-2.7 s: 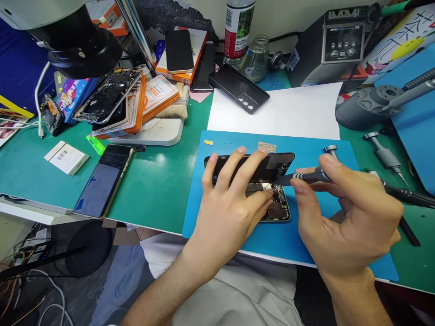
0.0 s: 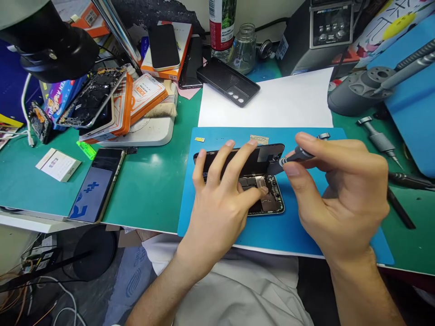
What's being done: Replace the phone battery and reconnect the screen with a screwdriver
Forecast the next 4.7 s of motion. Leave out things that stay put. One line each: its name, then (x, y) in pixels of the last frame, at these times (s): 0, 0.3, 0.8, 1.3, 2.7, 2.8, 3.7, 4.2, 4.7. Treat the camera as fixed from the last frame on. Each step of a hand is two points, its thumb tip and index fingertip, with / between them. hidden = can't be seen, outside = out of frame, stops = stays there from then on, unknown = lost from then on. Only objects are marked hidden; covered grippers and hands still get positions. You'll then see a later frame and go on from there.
gray precision screwdriver: (294, 157) (295, 158) (300, 157) (323, 159) (302, 157) (303, 157) (315, 165) (308, 163) (308, 163)
left hand: (257, 189)/(260, 189) (249, 185)/(259, 189) (258, 192)/(261, 192) (256, 195)/(262, 193) (253, 195)/(264, 192) (256, 194)/(264, 190) (265, 193)/(262, 185) stops
right hand: (281, 170)/(307, 138) (284, 170)/(311, 136) (285, 177)/(320, 133) (291, 169)/(367, 116) (276, 170)/(321, 125) (279, 171)/(320, 125) (287, 174)/(353, 123) (289, 171)/(339, 126) (277, 176)/(336, 126)

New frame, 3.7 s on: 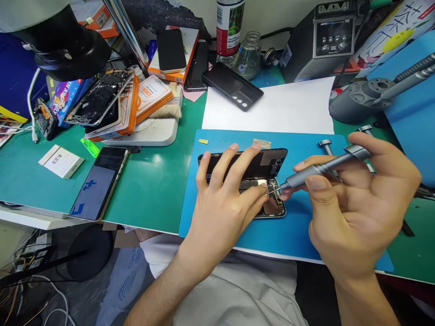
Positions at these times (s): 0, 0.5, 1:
right hand: (291, 179)/(357, 132) (293, 176)/(344, 134) (281, 180)/(341, 134)

